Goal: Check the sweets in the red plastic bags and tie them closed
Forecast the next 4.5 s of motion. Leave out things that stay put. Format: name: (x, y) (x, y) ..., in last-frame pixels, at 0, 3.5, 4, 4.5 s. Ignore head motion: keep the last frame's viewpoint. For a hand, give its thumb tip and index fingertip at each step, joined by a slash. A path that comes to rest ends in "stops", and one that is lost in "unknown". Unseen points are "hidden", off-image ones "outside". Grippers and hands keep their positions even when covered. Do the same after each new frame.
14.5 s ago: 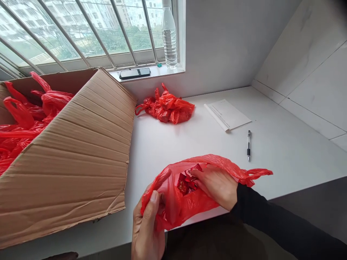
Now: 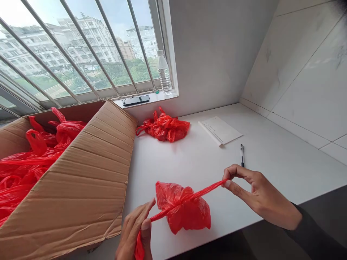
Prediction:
red plastic bag of sweets: (183, 208) hidden hidden (185, 174)

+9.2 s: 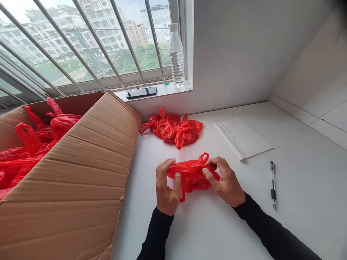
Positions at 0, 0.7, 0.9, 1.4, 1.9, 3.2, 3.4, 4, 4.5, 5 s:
red plastic bag of sweets: (192, 176) (194, 175) (193, 175) (197, 174) (198, 169) (192, 164) (193, 160) (195, 168) (194, 172) (192, 175)
left hand: (180, 171)/(177, 163) (178, 172)/(168, 161) (168, 170)/(168, 168) (166, 171)/(165, 162) (178, 149)/(169, 155) (168, 150)/(172, 147) (169, 150)/(172, 136) (172, 167)/(173, 147) (179, 161)/(181, 150) (177, 163)/(182, 155)
right hand: (206, 170)/(206, 167) (212, 166)/(211, 160) (216, 165)/(215, 163) (223, 171)/(228, 165) unknown

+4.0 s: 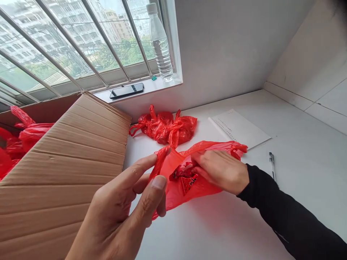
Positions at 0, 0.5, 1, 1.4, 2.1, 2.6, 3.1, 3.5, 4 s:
left hand: (160, 182)/(161, 155) (167, 174)/(170, 158) (165, 177)/(171, 164) (163, 177)/(168, 161) (165, 170)/(171, 160) (164, 172)/(164, 156) stops
right hand: (198, 167)/(199, 168) (200, 169)/(202, 171) (189, 185)/(190, 187) (190, 176)/(192, 178) (198, 161)/(201, 169) (187, 157)/(182, 161) (202, 170)/(202, 176) (194, 170)/(192, 167) (182, 161)/(185, 164)

